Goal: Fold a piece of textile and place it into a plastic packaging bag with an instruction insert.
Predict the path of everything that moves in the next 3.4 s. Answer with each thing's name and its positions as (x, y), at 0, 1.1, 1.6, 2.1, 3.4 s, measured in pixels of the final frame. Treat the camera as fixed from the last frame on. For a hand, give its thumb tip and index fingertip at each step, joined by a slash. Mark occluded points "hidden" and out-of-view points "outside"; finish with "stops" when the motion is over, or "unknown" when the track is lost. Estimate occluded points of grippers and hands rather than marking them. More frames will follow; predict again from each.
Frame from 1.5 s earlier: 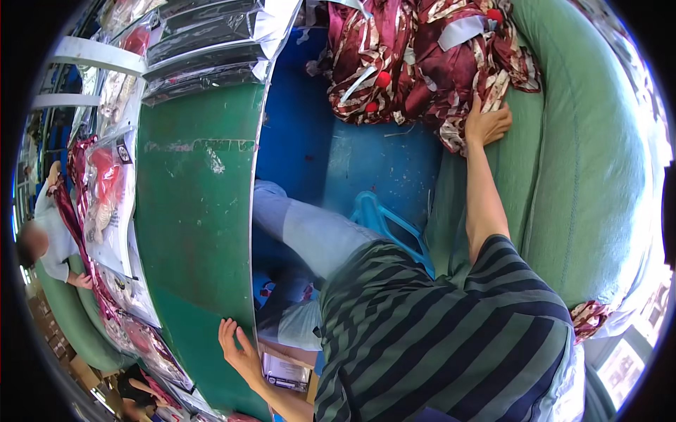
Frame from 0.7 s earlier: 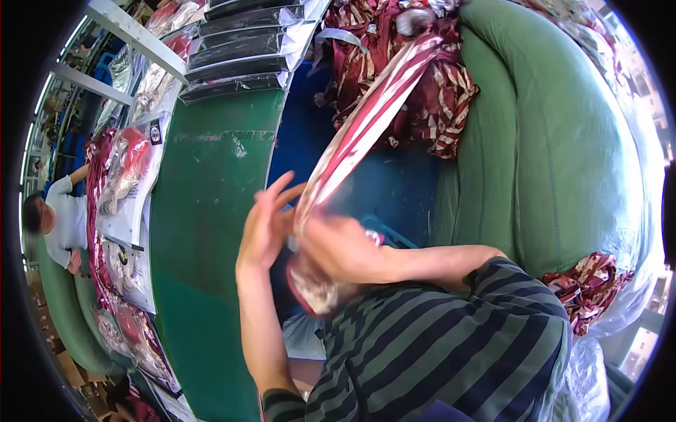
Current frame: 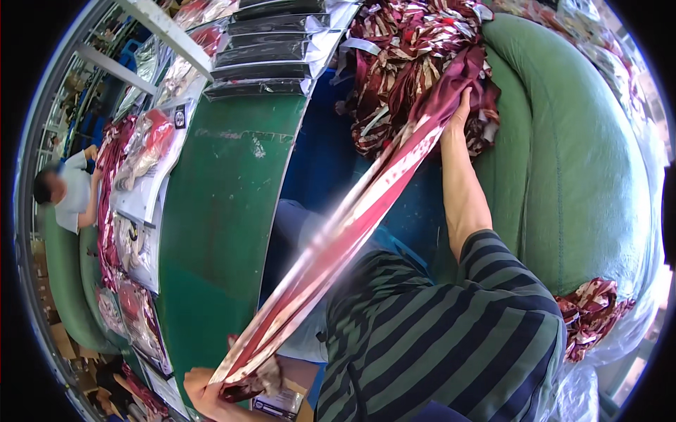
maroon and white striped garment: (380, 185) (307, 204) (268, 287) outside (382, 333)
left hand: (229, 382)/(229, 378) (266, 221)/(259, 203) (212, 385)/(197, 371) outside (392, 384)/(372, 387)
right hand: (469, 89)/(451, 82) (313, 201)/(319, 152) (344, 130)/(330, 96) (114, 300)/(93, 314) (410, 236)/(409, 230)

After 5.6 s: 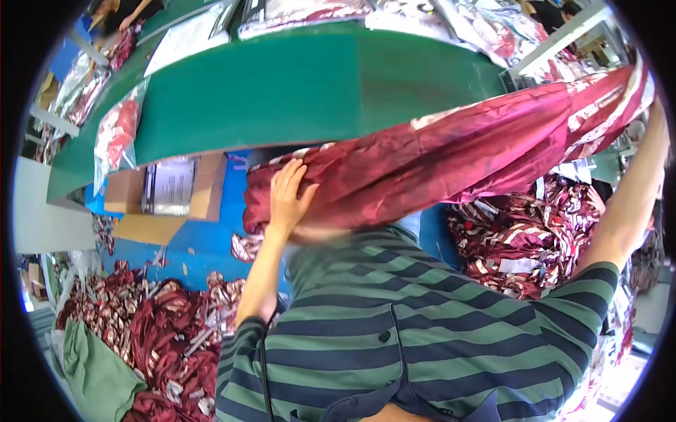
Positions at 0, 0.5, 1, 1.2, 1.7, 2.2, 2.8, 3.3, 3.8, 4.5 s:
maroon and white striped garment: (433, 158) (341, 157) (410, 176) (396, 185) (381, 187) (387, 184) (387, 7) outside (312, 44) (260, 60)
left hand: (327, 173)/(320, 154) (131, 159)/(139, 150) (263, 193)/(261, 186) (264, 196)/(258, 182) (247, 187)/(245, 181) (225, 258)/(226, 246) unknown

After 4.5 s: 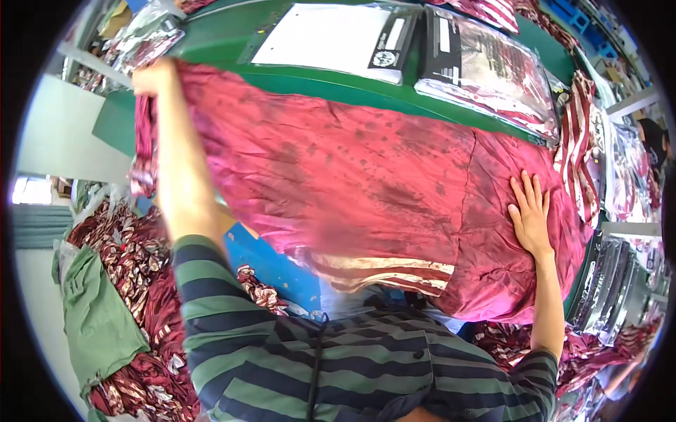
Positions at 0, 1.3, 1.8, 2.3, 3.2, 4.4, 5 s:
maroon and white striped garment: (375, 195) (501, 227) (491, 230) (478, 239) (506, 245) (508, 228) (514, 219)
left hand: (155, 63)/(150, 71) (333, 181)/(335, 166) (349, 196)/(356, 181) (353, 224)/(347, 203) (353, 141)/(342, 142) (331, 80)/(327, 72) (453, 157)/(460, 133)
right hand: (512, 206)/(514, 179) (574, 229)/(606, 198) (589, 245)/(590, 234) (542, 216)/(549, 194) (585, 227)/(603, 232) (591, 232)/(598, 229) (602, 199)/(597, 196)

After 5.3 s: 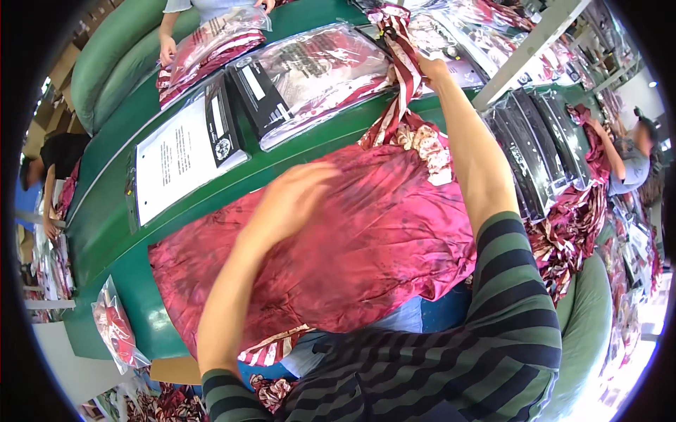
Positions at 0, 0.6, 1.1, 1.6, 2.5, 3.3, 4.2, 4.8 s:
maroon and white striped garment: (327, 237) (345, 253) (334, 260) (337, 262) (327, 277) (305, 319) (280, 305) (267, 274)
left hand: (325, 192)/(335, 174) (395, 212)/(401, 183) (196, 246)/(174, 236) (163, 142)/(179, 156) (124, 110)/(134, 131) (242, 296)/(239, 281) (157, 279)/(160, 280) (140, 250)/(142, 256)
right hand: (417, 54)/(419, 66) (387, 12)/(379, 11) (416, 163)/(421, 136) (429, 149)/(437, 134) (447, 129)/(453, 126) (370, 252)/(357, 237) (357, 199)/(373, 181) (351, 151)/(364, 138)

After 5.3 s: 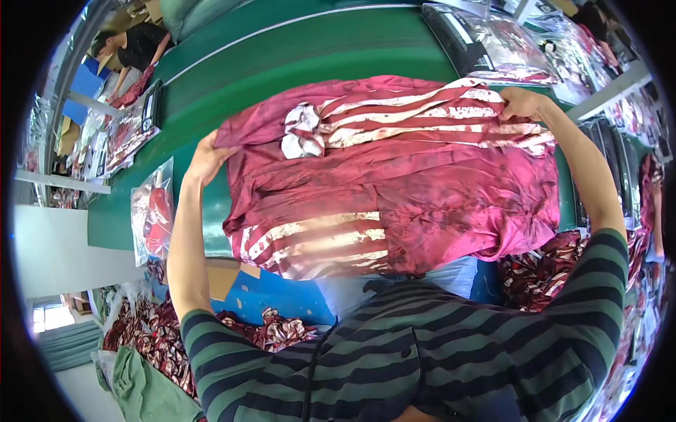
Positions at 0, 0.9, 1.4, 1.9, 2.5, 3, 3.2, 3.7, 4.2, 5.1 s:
maroon and white striped garment: (386, 174) (380, 224) (378, 192) (377, 185) (340, 229) (325, 229) (284, 251) (333, 232) (400, 198) (430, 189)
left hand: (235, 144)/(238, 126) (240, 188)/(233, 200) (228, 129)/(220, 137) (257, 120)/(242, 125) (299, 303)/(305, 295) (201, 336)/(195, 318) (111, 333)/(107, 320) (330, 281)/(328, 265) (279, 194)/(275, 179) (303, 184)/(296, 165)
right hand: (510, 118)/(503, 113) (508, 141)/(512, 121) (498, 109)/(519, 105) (499, 120)/(508, 103) (263, 188)/(249, 175) unknown

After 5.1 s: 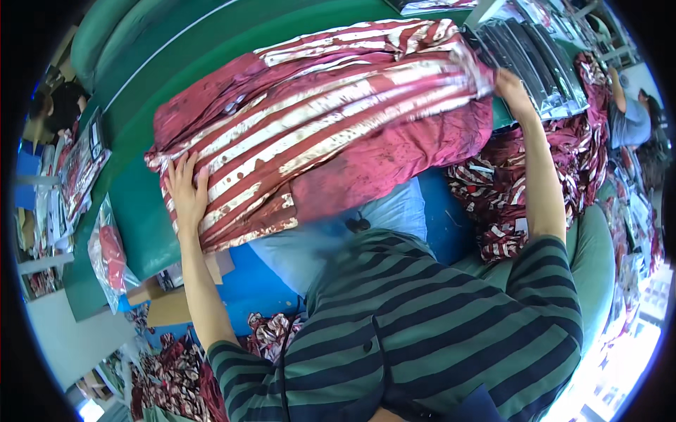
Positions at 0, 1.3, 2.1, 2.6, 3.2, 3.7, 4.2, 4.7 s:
maroon and white striped garment: (322, 127) (329, 147) (305, 151) (300, 155) (266, 187) (258, 193) (288, 132) (338, 105)
left hand: (206, 170)/(196, 156) (356, 215)/(350, 198) (199, 246)/(203, 230) (178, 205)/(169, 205) (176, 273)/(168, 255) (182, 291)/(179, 278) (137, 164)/(137, 168) (167, 141)/(162, 148)
right hand: (496, 79)/(489, 75) (487, 154)/(481, 154) (475, 97)/(468, 91) (426, 113)/(420, 94) (415, 193)/(398, 164) (399, 194)/(383, 188) (390, 79)/(401, 67) (434, 85)/(448, 91)

